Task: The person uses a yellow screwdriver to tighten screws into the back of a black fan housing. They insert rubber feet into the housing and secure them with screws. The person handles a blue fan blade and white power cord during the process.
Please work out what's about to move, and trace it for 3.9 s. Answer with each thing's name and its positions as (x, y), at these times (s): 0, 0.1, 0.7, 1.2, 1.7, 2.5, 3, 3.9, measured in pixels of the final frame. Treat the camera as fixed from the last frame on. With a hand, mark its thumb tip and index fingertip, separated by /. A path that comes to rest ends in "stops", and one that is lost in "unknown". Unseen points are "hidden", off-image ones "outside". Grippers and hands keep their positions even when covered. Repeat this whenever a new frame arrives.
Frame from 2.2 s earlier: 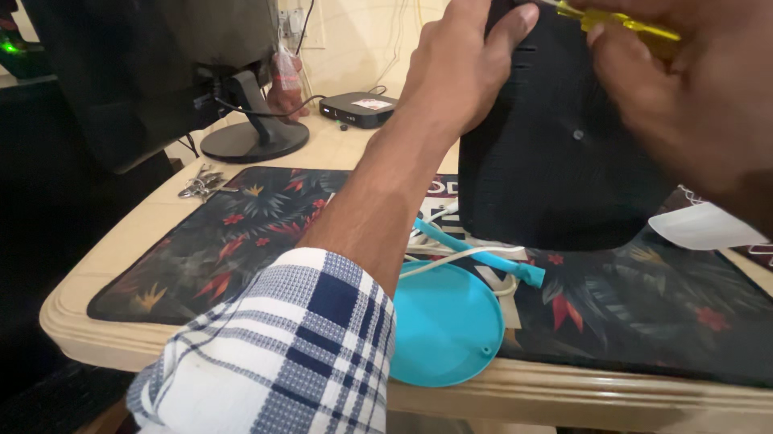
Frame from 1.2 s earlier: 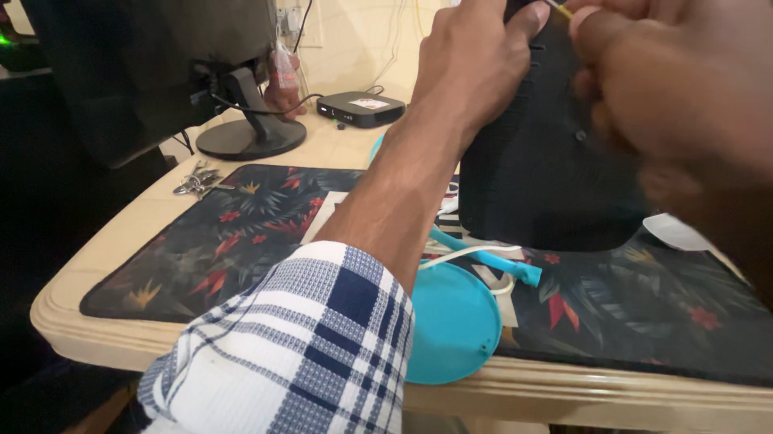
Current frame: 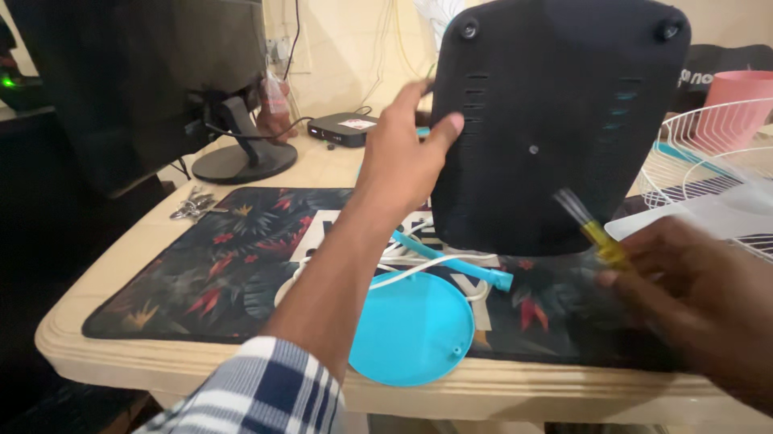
yellow screwdriver: (608, 247) (587, 267) (540, 270) (525, 268) (544, 276) (575, 280) stops
left hand: (457, 117)/(433, 79) (451, 142)/(431, 106) (327, 218)/(335, 206) (310, 251)/(317, 244) (287, 233)/(287, 217) (347, 239)/(350, 239) (281, 220)/(283, 225) (471, 213)/(470, 230)
right hand: (613, 273)/(628, 260) (597, 287)/(604, 272) (563, 280)/(561, 267) (536, 281)/(537, 263) (540, 277)/(538, 258) (450, 258)/(448, 248) (454, 263)/(450, 257) (480, 228)/(473, 218)

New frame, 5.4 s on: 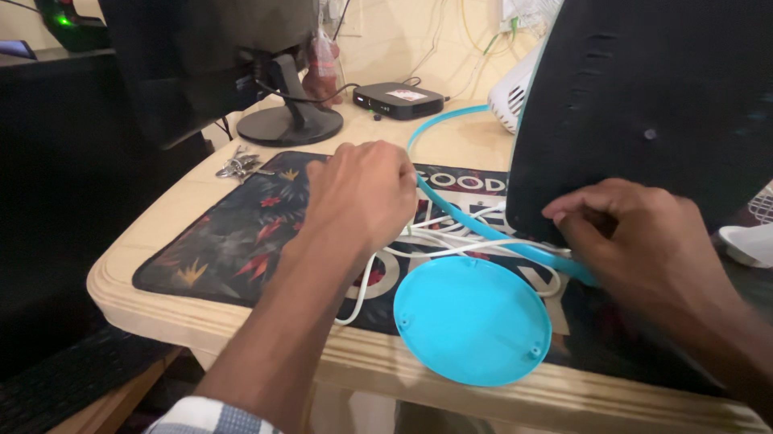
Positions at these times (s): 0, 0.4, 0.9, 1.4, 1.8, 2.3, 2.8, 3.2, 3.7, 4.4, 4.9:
white power cord: (423, 235) (423, 235) (403, 223) (390, 176) (379, 197) (369, 196) stops
round blue plastic cover: (471, 319) (471, 319) (471, 319) (471, 319) (471, 319) (415, 282) (336, 233) stops
small black rubber foot: hidden hidden hidden hidden hidden hidden hidden hidden (538, 213) (531, 221) (610, 226)
left hand: (402, 178)/(405, 186) (367, 182)/(366, 190) (362, 229)/(344, 211) (325, 156)/(331, 146) (351, 214)/(324, 189) (389, 269)/(340, 263) (317, 230)/(288, 229) (377, 169)/(380, 169) (552, 226)/(539, 204) (544, 229)/(530, 214) (621, 235)/(606, 208)
right hand: (564, 221)/(558, 219) (574, 222)/(565, 220) (609, 215)/(601, 214) (636, 257)/(628, 255) (568, 295)/(551, 287) (489, 289)/(462, 280) (560, 265)/(562, 262) (602, 257)/(598, 251) (617, 250)/(611, 238) (590, 281)/(586, 278) outside

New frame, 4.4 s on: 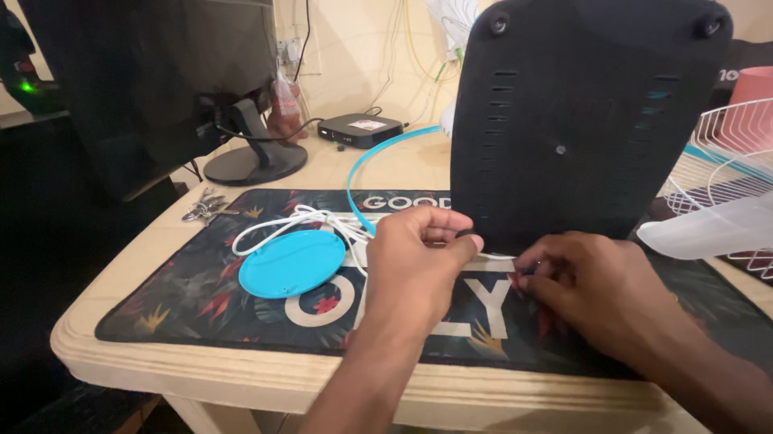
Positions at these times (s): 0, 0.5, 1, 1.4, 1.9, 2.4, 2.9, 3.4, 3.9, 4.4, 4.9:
small black rubber foot: (466, 234) (533, 232) hidden hidden hidden hidden hidden hidden hidden hidden (688, 240)
small silver screw: hidden hidden hidden hidden hidden hidden hidden hidden hidden (692, 239) (745, 210)
left hand: (477, 241)/(466, 227) (541, 240)/(529, 216) (563, 240)/(557, 225) (722, 281)/(732, 272) outside outside (747, 268)/(745, 267) (741, 259)/(739, 256) (767, 215)/(752, 233) (699, 222)/(695, 237) (700, 254)/(686, 234)
right hand: (527, 285)/(525, 282) (720, 292)/(715, 281) (760, 308)/(756, 291) outside outside outside outside outside/(767, 261) outside/(758, 223) (724, 240)/(717, 241) outside/(750, 214)

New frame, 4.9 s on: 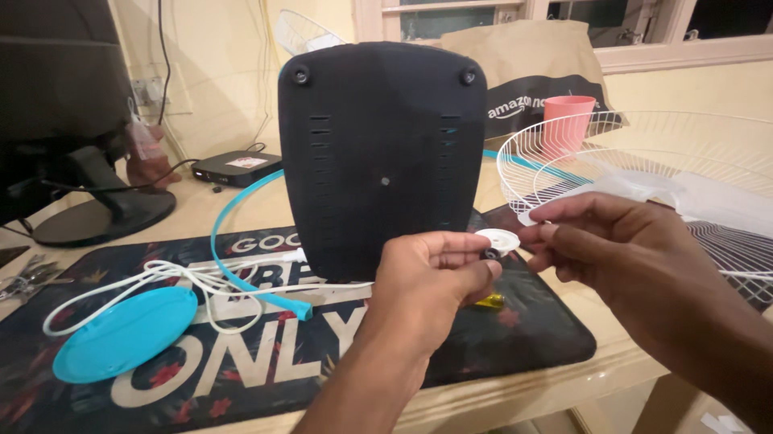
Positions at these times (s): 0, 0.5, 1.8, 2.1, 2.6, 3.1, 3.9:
table fan body with black base: (384, 163) (384, 163) (384, 163) (384, 163) (384, 163) (384, 163) (400, 165)
small black rubber foot: (492, 254) (504, 229) (455, 228) (451, 239) (451, 253) (426, 253) (409, 217)
small silver screw: (531, 222) (528, 205) (466, 227) (464, 237) hidden hidden hidden
left hand: (498, 266)/(493, 248) (508, 249)/(499, 211) (464, 240)/(452, 212) (461, 253)/(453, 226) (462, 266)/(459, 240) (417, 273)/(422, 241) (333, 223)/(314, 202)
right hand: (553, 227)/(537, 225) (540, 210)/(538, 216) (484, 233)/(490, 232) (474, 252)/(484, 250) (462, 257)/(463, 253) (443, 255)/(440, 264) (419, 223)/(410, 226)

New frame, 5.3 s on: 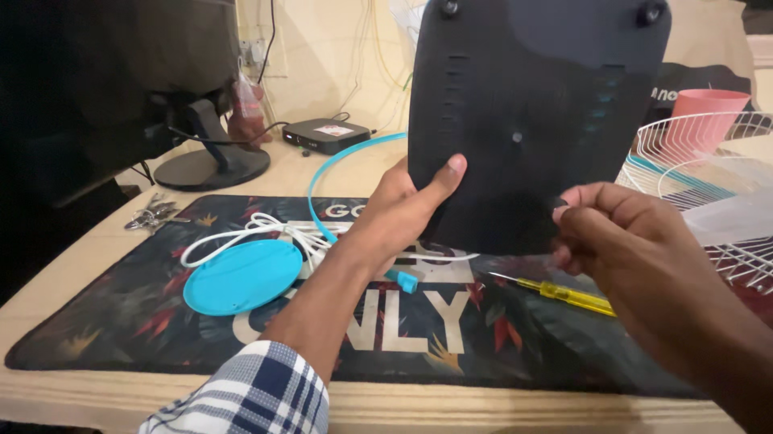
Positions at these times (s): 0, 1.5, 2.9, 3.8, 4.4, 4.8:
yellow screwdriver: (558, 293) (558, 293) (558, 293) (558, 293) (599, 229) (560, 211)
table fan body with black base: (527, 123) (565, 76) (582, 77) (575, 72) (565, 77) (566, 74)
small black rubber foot: (560, 204) (468, 184) (464, 180) (467, 171) (459, 168) (458, 168)
left hand: (460, 161)/(457, 154) (462, 72)/(497, 116) (475, 163)/(478, 103) (467, 161)/(448, 92) (461, 152)/(442, 89) (459, 151)/(447, 93)
right hand: (563, 211)/(555, 225) (474, 196)/(480, 187) (478, 181)/(477, 186) (586, 293)/(595, 281) (617, 240)/(608, 230) (579, 222)/(562, 204)

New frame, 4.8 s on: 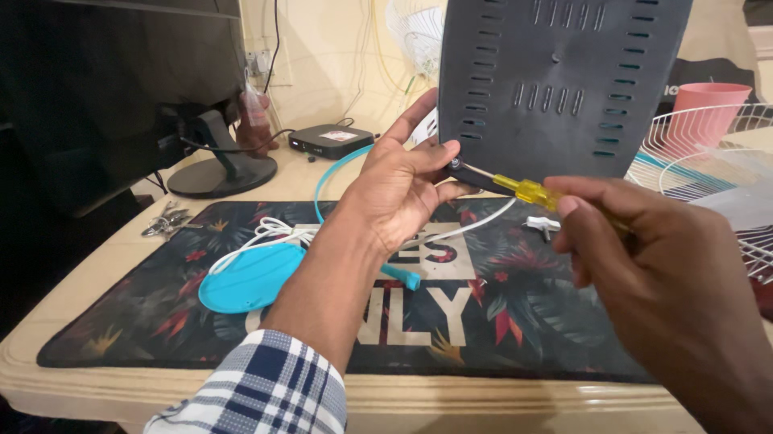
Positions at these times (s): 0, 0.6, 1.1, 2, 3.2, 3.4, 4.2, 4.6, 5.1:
yellow screwdriver: (540, 194) (532, 194) (529, 195) (517, 190) (507, 196) (492, 183) (490, 186) (504, 192) (509, 212)
table fan body with black base: (556, 70) (555, 73) (554, 74) (558, 80) (564, 76) (564, 74) (561, 76) (570, 78) (570, 78)
small black rubber foot: (454, 165) (454, 167) (453, 167) (459, 172) (460, 164) (461, 164) (461, 167) (469, 169) (468, 172)
small silver screw: (455, 163) (455, 166) (456, 165) (462, 171) (464, 162) (465, 163) (463, 165) (471, 169) (471, 171)
left hand: (454, 149)/(441, 93) (455, 150)/(445, 94) (454, 151)/(442, 99) (459, 153)/(447, 101) (457, 138)/(449, 95) (458, 138)/(448, 96) (457, 140)/(450, 99) (464, 141)/(459, 101) (461, 143)/(457, 102)
right hand: (573, 212)/(556, 196) (560, 209)/(552, 191) (550, 210)/(547, 178) (497, 205)/(531, 187) (520, 176)/(523, 185) (510, 183)/(531, 205) (503, 195)/(511, 217) (501, 208)/(522, 207) (517, 189)/(506, 212)

